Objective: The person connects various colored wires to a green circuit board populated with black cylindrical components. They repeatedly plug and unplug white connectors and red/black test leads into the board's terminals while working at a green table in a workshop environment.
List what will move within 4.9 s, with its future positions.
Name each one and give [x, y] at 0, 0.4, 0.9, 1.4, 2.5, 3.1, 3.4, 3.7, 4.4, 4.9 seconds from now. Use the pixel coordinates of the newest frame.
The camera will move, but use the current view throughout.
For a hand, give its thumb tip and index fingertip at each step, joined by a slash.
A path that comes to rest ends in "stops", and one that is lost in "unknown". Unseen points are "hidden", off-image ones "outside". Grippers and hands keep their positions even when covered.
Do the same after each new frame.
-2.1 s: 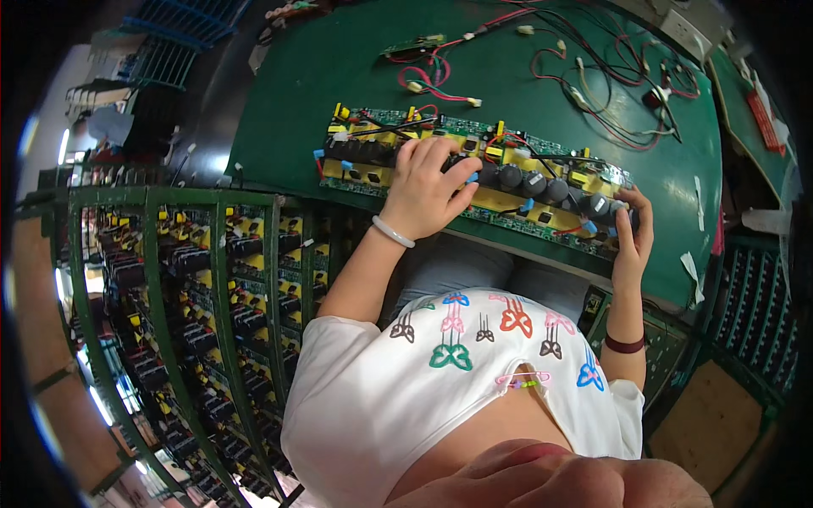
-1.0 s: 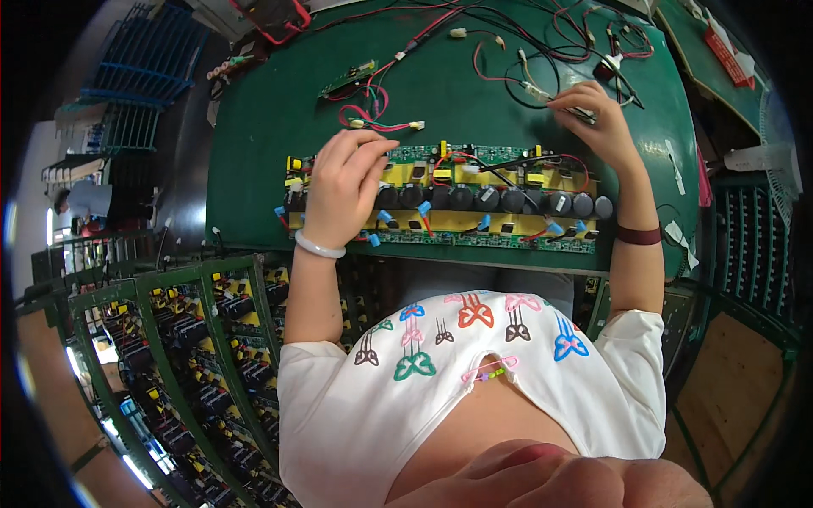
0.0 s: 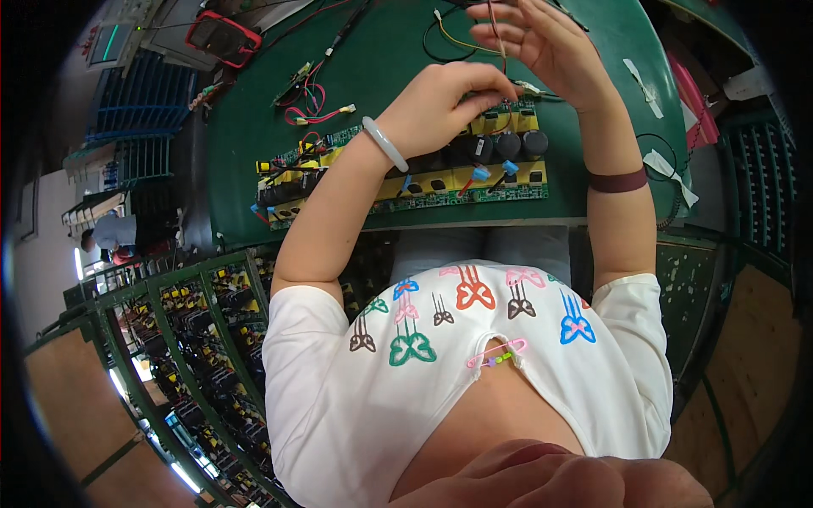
small green test board with pink wires: [302, 94] [302, 94] [302, 94] [302, 94] [302, 94] [302, 94] [302, 94] [302, 94] [322, 96] [334, 100]
red and black power lead with white connector: [498, 38] [566, 29] [521, 2] [514, 13] [527, 8] [528, 14] [524, 17] [526, 17] [522, 17] [519, 17]
left hand: [488, 99]/[507, 95] [424, 128]/[428, 105] [465, 47]/[459, 19] [494, 30]/[519, 40] [413, 125]/[412, 117] [337, 152]/[347, 153] [329, 198]/[361, 182] [357, 143]/[370, 129] [423, 111]/[422, 104] [435, 120]/[429, 115]
right hand: [519, 6]/outside outside outside [525, 12]/[514, 2] [536, 5]/[531, 1] [542, 10]/[535, 3] [535, 11]/[530, 5] [537, 11]/[534, 5] [537, 13]/[534, 12] [535, 13]/[533, 12]

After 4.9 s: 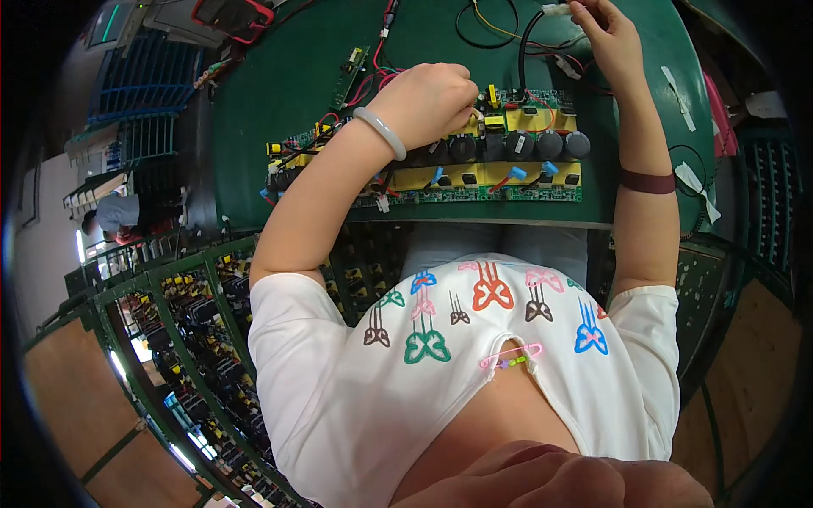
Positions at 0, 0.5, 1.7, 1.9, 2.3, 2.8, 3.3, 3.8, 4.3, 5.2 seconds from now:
red and black power lead with white connector: [561, 10] [552, 9] [473, 16] stops
black test probe with yellow ground wire: hidden hidden outside [600, 0] [605, 6] outside [627, 166] [611, 215] [604, 213] [597, 219]
left hand: [466, 109]/[459, 103] [475, 109]/[467, 104] [387, 208]/[392, 203] [392, 209]/[398, 201] [567, 128]/[561, 50] outside [449, 152]/[466, 145] [507, 211]/[495, 210] [514, 207]/[511, 206] [518, 202]/[515, 199]
right hand: [575, 7]/[572, 5] [570, 7]/outside outside [603, 18]/[606, 7] outside/[593, 11] outside [610, 160]/[617, 141] [565, 189]/[588, 194] [558, 192]/[581, 195] [553, 194]/[574, 200]

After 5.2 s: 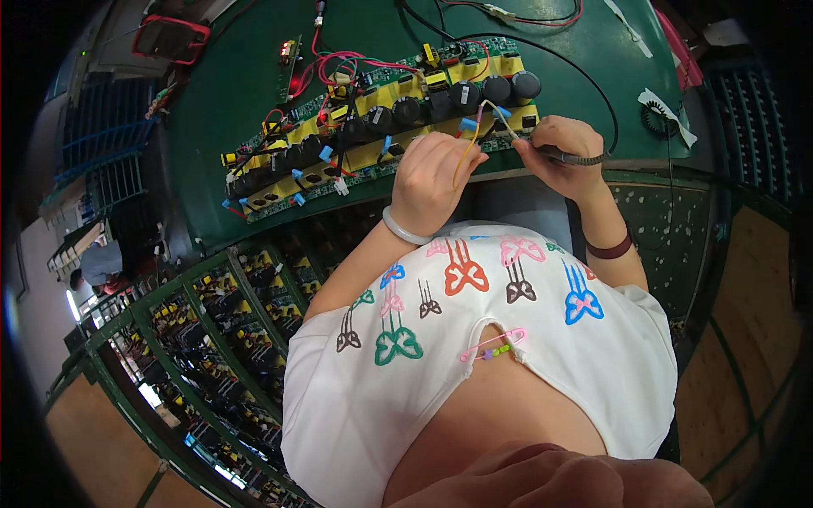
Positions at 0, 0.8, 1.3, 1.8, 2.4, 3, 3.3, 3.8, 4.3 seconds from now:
black test probe with yellow ground wire: [564, 156] [564, 152] [566, 151] [591, 148] [590, 152] [590, 154] [618, 136] [557, 6] [545, 2]
right hand: [514, 142]/[536, 144] [526, 134]/[547, 139] [529, 132]/[549, 138] [552, 123]/[569, 133] [550, 127]/[569, 140] [558, 124]/[574, 140] [577, 112]/[594, 123] [528, 11]/[543, 8] [522, 16]/[537, 15]

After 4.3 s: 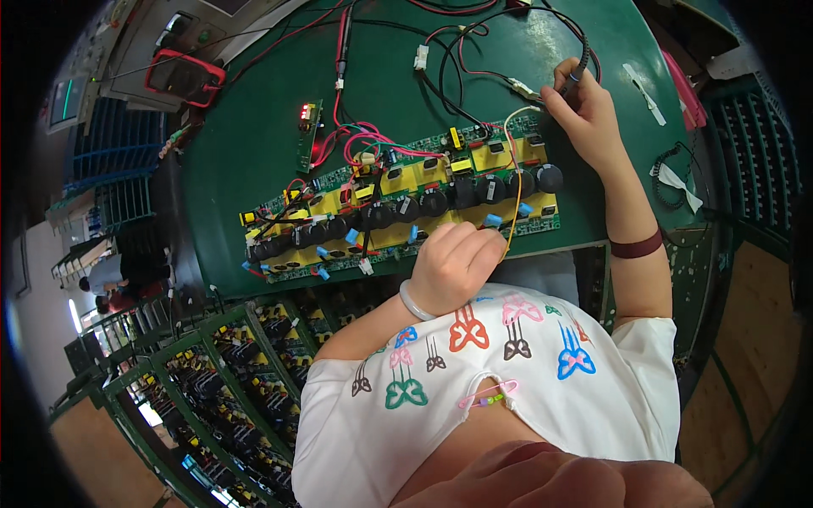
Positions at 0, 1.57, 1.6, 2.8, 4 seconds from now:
black test probe with yellow ground wire: [570, 83] [528, 79] [528, 79] [535, 79] outside
left hand: [499, 252]/[497, 244] [505, 253]/[498, 246] [505, 253]/[499, 245] [506, 245]/[503, 238] [578, 263]/[596, 238]
right hand: [543, 90]/[558, 87] [504, 92]/[520, 85] [503, 94]/[519, 87] [511, 82]/[523, 76] [515, 16]/outside

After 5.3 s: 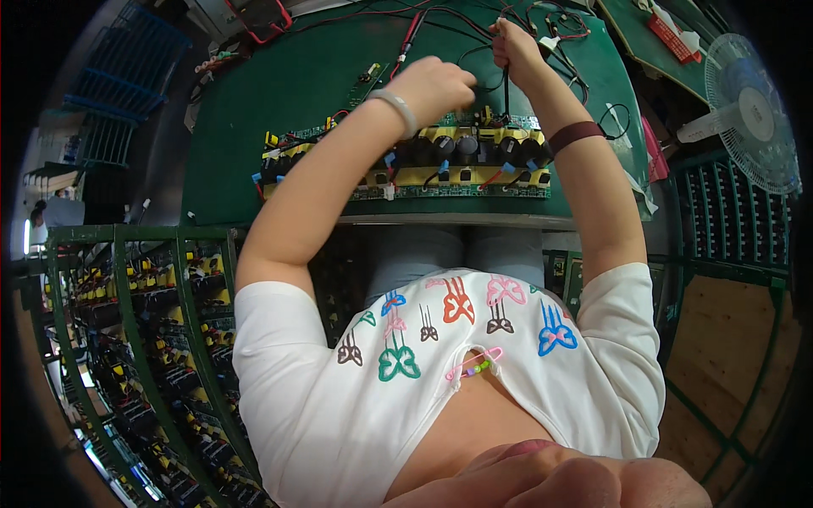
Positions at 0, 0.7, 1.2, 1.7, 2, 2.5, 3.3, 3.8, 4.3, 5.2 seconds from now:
small green test board with pink wires: [363, 86] [351, 84] [338, 92] [341, 90] [344, 89] [369, 92] stops
red and black power lead with white connector: [498, 25] [490, 26] [487, 30] [491, 32] [501, 29] [514, 41] [451, 64] [466, 48] stops
left hand: [444, 100]/[456, 105] [391, 126]/[391, 124] [394, 127]/[392, 124] [397, 128]/[393, 124] [401, 126]/[393, 123] [412, 177]/[405, 151] [421, 95]/[422, 85] [443, 71]/[445, 62] [451, 68]/[448, 56] [454, 68]/[454, 58]
right hand: [495, 18]/[485, 28] [496, 22]/[485, 27] [493, 23]/[482, 29] [499, 24]/[486, 30] [504, 22]/[493, 27] [507, 15]/[499, 14] [454, 60]/[442, 57] [480, 46]/[463, 38] [486, 43]/[476, 45] [482, 47]/[476, 44]

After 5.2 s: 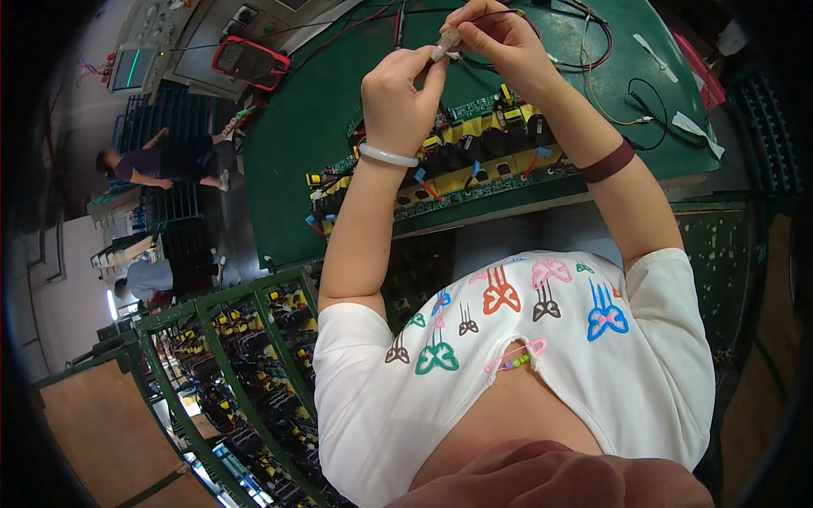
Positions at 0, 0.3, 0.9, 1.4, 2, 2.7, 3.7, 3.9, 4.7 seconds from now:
red and black power lead with white connector: [450, 39] [451, 36] [454, 42] [446, 55] [397, 38] [433, 43] [433, 43] [433, 43] hidden
black test probe with yellow ground wire: hidden hidden hidden hidden hidden outside outside [579, 13] [525, 199]
left hand: [445, 61]/[441, 50] [448, 64]/[443, 51] [459, 69]/[454, 64] [457, 72]/[455, 72] [404, 57]/[381, 36] [401, 188]/[386, 152] [626, 233]/[644, 196] [553, 270]/[570, 259] [473, 213]/[467, 204]
right hand: [460, 28]/[455, 26] [461, 25]/[456, 28] [453, 26]/[454, 35] [443, 42]/[448, 46] [471, 20]/[464, 27] outside [591, 7]/[601, 15] [593, 14]/[590, 28] [503, 196]/[505, 183]

